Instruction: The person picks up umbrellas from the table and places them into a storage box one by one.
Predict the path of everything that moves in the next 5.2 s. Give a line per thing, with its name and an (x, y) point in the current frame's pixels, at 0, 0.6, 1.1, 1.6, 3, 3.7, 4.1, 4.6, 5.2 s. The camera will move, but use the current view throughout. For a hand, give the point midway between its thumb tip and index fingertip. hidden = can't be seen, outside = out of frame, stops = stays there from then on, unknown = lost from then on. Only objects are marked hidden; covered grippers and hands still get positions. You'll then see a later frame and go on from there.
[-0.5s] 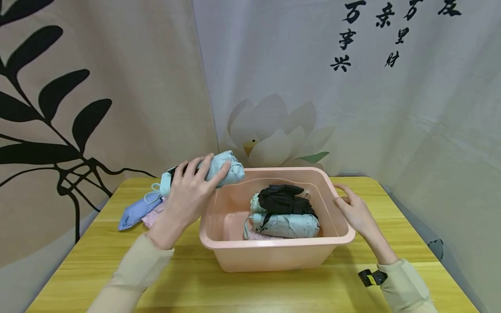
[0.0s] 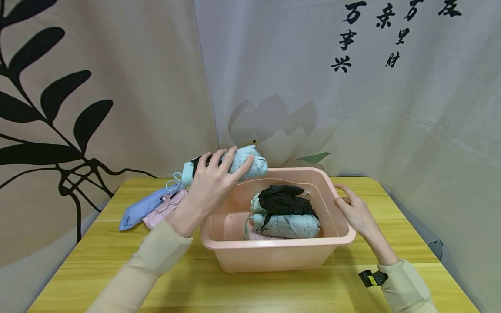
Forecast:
light teal folded umbrella: (225, 167) (252, 163) (273, 168) (286, 177) stops
left hand: (237, 162) (267, 166) (284, 170) (296, 178) (294, 182) (252, 166) (208, 168) (181, 191) (177, 201)

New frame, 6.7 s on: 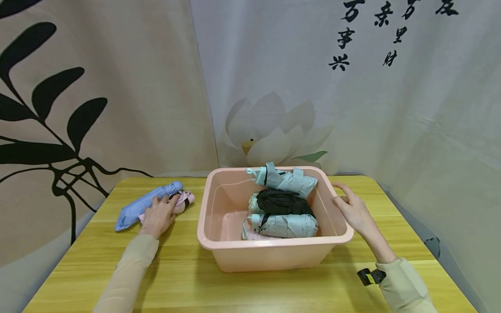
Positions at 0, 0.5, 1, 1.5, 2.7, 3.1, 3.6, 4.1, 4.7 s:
pink folded umbrella: (167, 207) (167, 200) (166, 191) (170, 181) (194, 163) (205, 161) (229, 160) (256, 165) (280, 171)
left hand: (173, 203) (173, 198) (172, 189) (176, 181) (198, 165) (211, 162) (233, 158) (264, 172) (283, 172)

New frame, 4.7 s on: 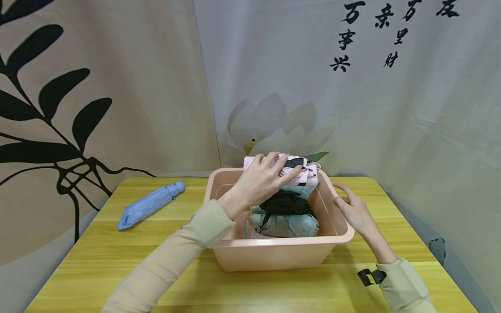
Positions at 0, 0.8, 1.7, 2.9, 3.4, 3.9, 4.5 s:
pink folded umbrella: (281, 170) (292, 188) (295, 198) stops
left hand: (284, 171) (297, 189) (291, 187) (190, 171) (164, 188) (158, 196) (158, 198)

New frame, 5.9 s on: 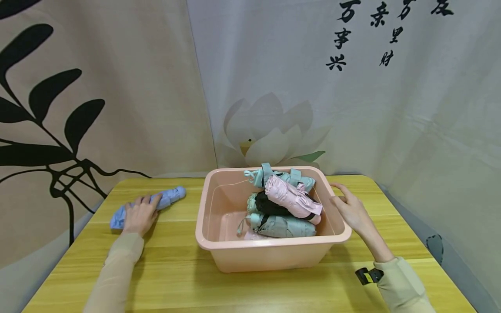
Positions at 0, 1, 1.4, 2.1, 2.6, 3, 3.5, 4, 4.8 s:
periwinkle blue folded umbrella: (147, 206) (153, 187) (156, 184) (170, 167) (187, 160) (208, 157) (241, 161) (270, 165) (280, 180)
left hand: (155, 202) (160, 188) (164, 186) (177, 170) (191, 163) (213, 161) (245, 165) (274, 170) (287, 184)

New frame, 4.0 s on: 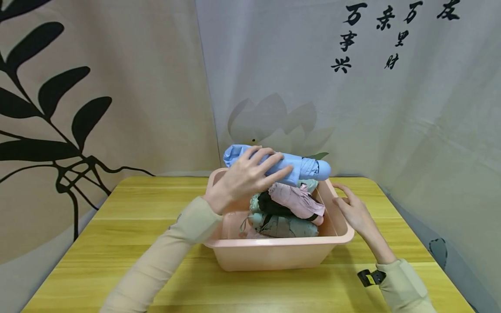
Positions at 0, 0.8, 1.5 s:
periwinkle blue folded umbrella: (276, 164) (285, 180) (285, 185)
left hand: (278, 169) (291, 184) (290, 190)

